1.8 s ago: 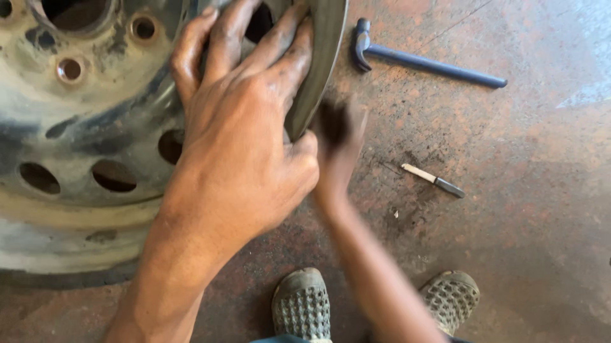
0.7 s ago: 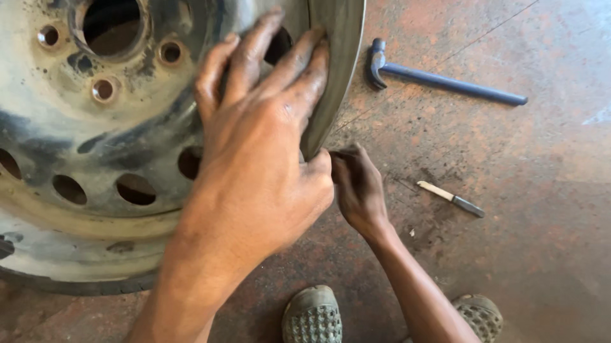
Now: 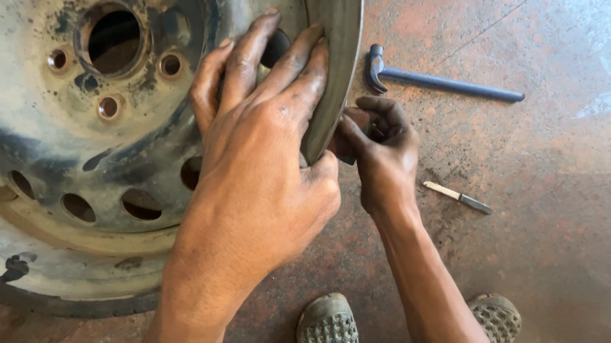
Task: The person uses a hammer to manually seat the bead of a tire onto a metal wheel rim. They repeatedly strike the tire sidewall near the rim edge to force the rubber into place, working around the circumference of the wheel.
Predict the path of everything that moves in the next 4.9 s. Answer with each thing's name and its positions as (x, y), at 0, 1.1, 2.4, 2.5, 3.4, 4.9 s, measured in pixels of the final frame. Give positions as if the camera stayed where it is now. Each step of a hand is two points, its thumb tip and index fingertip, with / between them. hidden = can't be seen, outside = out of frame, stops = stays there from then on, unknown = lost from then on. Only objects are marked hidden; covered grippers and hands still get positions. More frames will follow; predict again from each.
steel wheel rim: (141, 114) (142, 115) (147, 118) (152, 129) (159, 136) (157, 116)
dark reddish-brown sandpaper piece: (350, 133) hidden (347, 140) (379, 62) (359, 69) (352, 135)
left hand: (307, 157)/(313, 47) (317, 158)/(319, 54) (326, 163)/(322, 77) (304, 202)/(277, 137) (298, 197)/(260, 172) (307, 173)/(296, 134)
right hand: (342, 119)/(357, 99) (333, 69)/(341, 51) (339, 110)/(343, 110) (349, 62)/(358, 41) (328, 69)/(338, 67) (326, 113)/(346, 89)

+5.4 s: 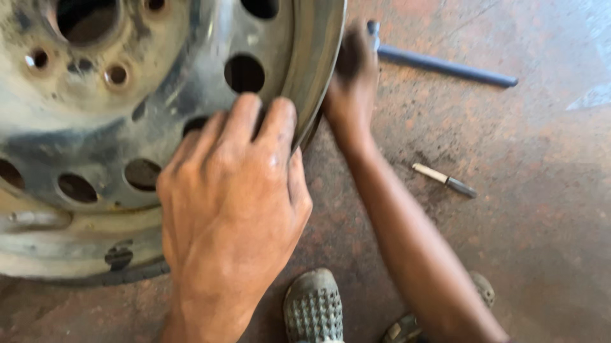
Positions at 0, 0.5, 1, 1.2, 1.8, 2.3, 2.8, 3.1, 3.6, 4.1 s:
steel wheel rim: (124, 91) (118, 79) (117, 78) (110, 70) (114, 77) (123, 84) (126, 87) (122, 94) (57, 79) (63, 71)
dark reddish-brown sandpaper piece: (350, 55) (346, 92) (350, 22) (349, 38) (340, 115) (357, 25) (335, 133) (343, 113) (355, 29) (381, 53)
left hand: (289, 152)/(276, 116) (283, 155)/(272, 122) (285, 158)/(274, 125) (287, 158)/(274, 126) (286, 156)/(273, 123) (290, 160)/(279, 126) (292, 151)/(281, 116) (286, 153)/(274, 122) (157, 241)/(66, 250) (265, 110)/(193, 134)
right hand: (321, 80)/(323, 68) (325, 86)/(328, 84) (316, 17)/outside (322, 31)/(323, 3) (321, 84)/(328, 70) (316, 38)/(328, 27) (329, 104)/(332, 108) (324, 96)/(326, 97) (324, 48)/(356, 7) (364, 32)/(356, 35)

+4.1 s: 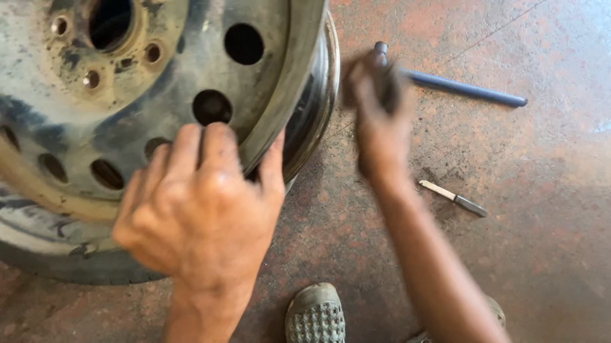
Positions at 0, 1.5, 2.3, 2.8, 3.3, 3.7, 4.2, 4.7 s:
steel wheel rim: (134, 93) (155, 73) (155, 79) (148, 77) (145, 69) (155, 80) (155, 66) (161, 63)
dark reddish-brown sandpaper piece: (372, 84) (335, 125) (351, 50) (340, 123) (357, 46) (350, 70) (353, 57) (355, 49)
left hand: (268, 124)/(214, 141) (272, 113)/(229, 149) (275, 119)/(234, 156) (274, 112)/(230, 155) (272, 116)/(227, 158) (271, 121)/(226, 164) (261, 125)/(224, 169) (264, 124)/(227, 168)
right hand: (356, 68)/(352, 70) (321, 107)/(337, 103) (323, 53)/(359, 31) (327, 97)/(337, 80) (334, 78)/(339, 72) (326, 62)/(337, 28) (325, 37)/(330, 16) (321, 44)/(336, 9)

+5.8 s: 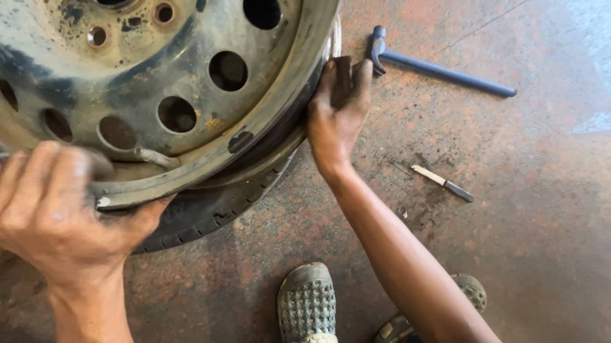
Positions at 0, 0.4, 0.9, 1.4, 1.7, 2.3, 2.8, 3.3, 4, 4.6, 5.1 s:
steel wheel rim: (138, 62) (133, 57) (137, 26) (143, 17) (145, 9) (144, 22) (139, 39) (125, 54) (128, 22) (106, 13) (79, 4)
dark reddish-brown sandpaper piece: (342, 81) (327, 52) (320, 85) (331, 23) (328, 2) (333, 25) (327, 64) (320, 89) (331, 62) (346, 28) (341, 37)
left hand: (163, 189)/(95, 183) (241, 104)/(200, 122) (262, 91)/(204, 124) (259, 93)/(201, 126) (253, 97)/(202, 127) (258, 106)/(204, 145) (260, 102)/(201, 129) (252, 109)/(199, 137) (248, 96)/(202, 136) (168, 158)/(97, 164) (216, 87)/(167, 77)
right hand: (328, 73)/(352, 49) (308, 46)/(339, 21) (305, 71)/(309, 79) (310, 40)/(316, 37) (309, 9)/outside (300, 11)/outside (305, 59)/(327, 42) (299, 102)/(309, 99) (304, 15)/outside (339, 1)/outside (342, 22)/(341, 14)

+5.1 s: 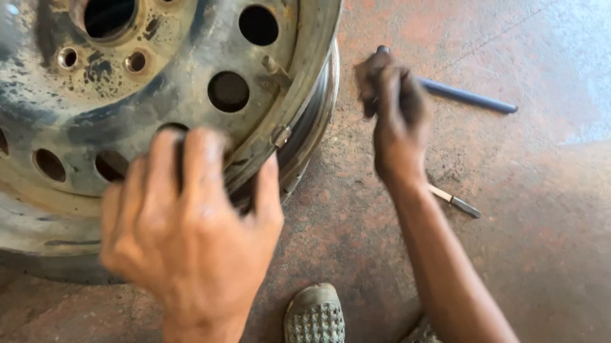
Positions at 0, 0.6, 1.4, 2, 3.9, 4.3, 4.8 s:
steel wheel rim: (136, 91) (161, 95) (167, 92) (177, 83) (134, 105) (114, 124) (122, 103)
dark reddish-brown sandpaper piece: (384, 88) (372, 42) (361, 70) hidden (403, 45) (386, 70) (364, 103)
left hand: (266, 157)/(221, 157) (281, 129)/(247, 145) (284, 133)/(253, 163) (300, 131)/(255, 168) (211, 225)/(129, 231) (268, 167)/(204, 192) (275, 149)/(219, 151)
right hand: (387, 75)/(383, 64) (330, 35)/(345, 13) (328, 68)/(347, 34) (339, 51)/(352, 25) (386, 31)/(386, 10) outside (340, 112)/(325, 86)

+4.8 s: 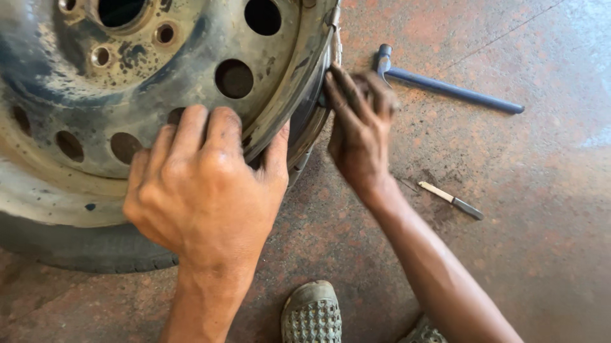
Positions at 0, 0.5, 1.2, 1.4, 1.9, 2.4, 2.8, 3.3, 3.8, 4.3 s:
steel wheel rim: (141, 78) (141, 72) (140, 81) (146, 82) (149, 80) (148, 76) (144, 69) (142, 70) (136, 79) (125, 66)
dark reddish-brown sandpaper piece: (361, 93) (345, 112) (344, 98) (346, 138) (350, 78) (333, 159) (324, 129) (343, 69) (329, 166) (347, 90)
left hand: (277, 129)/(227, 127) (273, 129)/(223, 136) (271, 137)/(223, 150) (275, 122)/(226, 145) (273, 131)/(227, 151) (277, 124)/(219, 142) (271, 119)/(222, 140) (271, 119)/(222, 153) (276, 111)/(219, 150) (269, 118)/(212, 150)
right hand: (339, 102)/(324, 77) (356, 87)/(331, 42) (357, 75)/(320, 42) (358, 89)/(321, 72) (347, 54)/(324, 42) (342, 114)/(317, 96) (334, 122)/(316, 101) (345, 41)/(322, 35) (344, 95)/(322, 81) (347, 66)/(334, 39)

